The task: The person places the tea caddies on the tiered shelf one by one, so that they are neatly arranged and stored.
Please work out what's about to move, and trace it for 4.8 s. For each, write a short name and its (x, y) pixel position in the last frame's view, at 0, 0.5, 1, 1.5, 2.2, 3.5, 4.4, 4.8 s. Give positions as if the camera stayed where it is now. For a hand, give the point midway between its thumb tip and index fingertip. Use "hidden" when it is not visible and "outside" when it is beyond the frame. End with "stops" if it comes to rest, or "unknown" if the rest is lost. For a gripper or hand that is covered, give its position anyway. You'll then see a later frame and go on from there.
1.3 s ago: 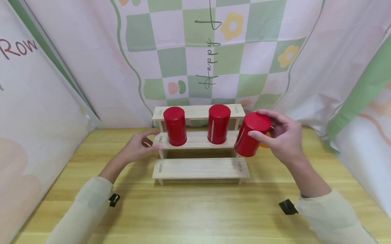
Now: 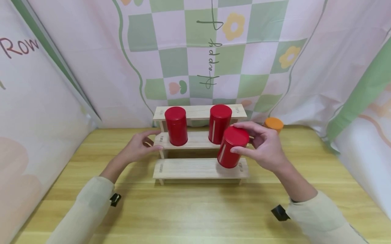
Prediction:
red tea caddy: (232, 147) (224, 150) (218, 152) (217, 152) (208, 155) (191, 158) (178, 159) (177, 159)
right hand: (241, 137) (231, 140) (225, 142) (223, 142) (212, 145) (195, 148) (182, 149) (180, 150)

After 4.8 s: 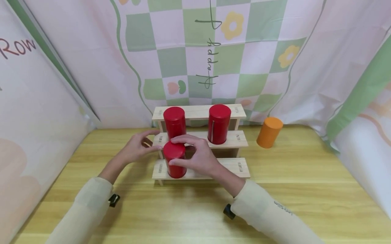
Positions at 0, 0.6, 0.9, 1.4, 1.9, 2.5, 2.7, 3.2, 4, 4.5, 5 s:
right hand: (179, 150) (177, 151) (178, 151) (188, 151) (208, 148) (232, 146) (239, 144) (253, 138) (272, 128) (284, 123) (286, 120)

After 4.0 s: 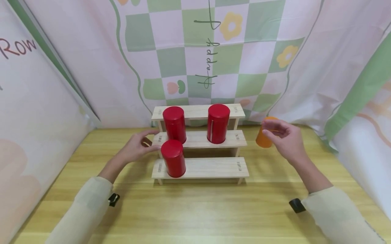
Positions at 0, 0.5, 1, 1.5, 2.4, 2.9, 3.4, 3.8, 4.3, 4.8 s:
right hand: (271, 127) (283, 123) (285, 119) (279, 123) (278, 123) (277, 124) (275, 123) (275, 122) (273, 119) (275, 116)

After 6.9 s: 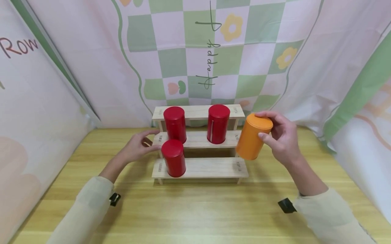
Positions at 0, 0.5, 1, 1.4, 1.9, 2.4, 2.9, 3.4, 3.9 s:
orange tea caddy: (254, 136) (245, 143) (237, 147) (230, 151) (225, 154) (221, 156) stops
right hand: (267, 125) (258, 131) (249, 136) (243, 140) (235, 145) (230, 148) stops

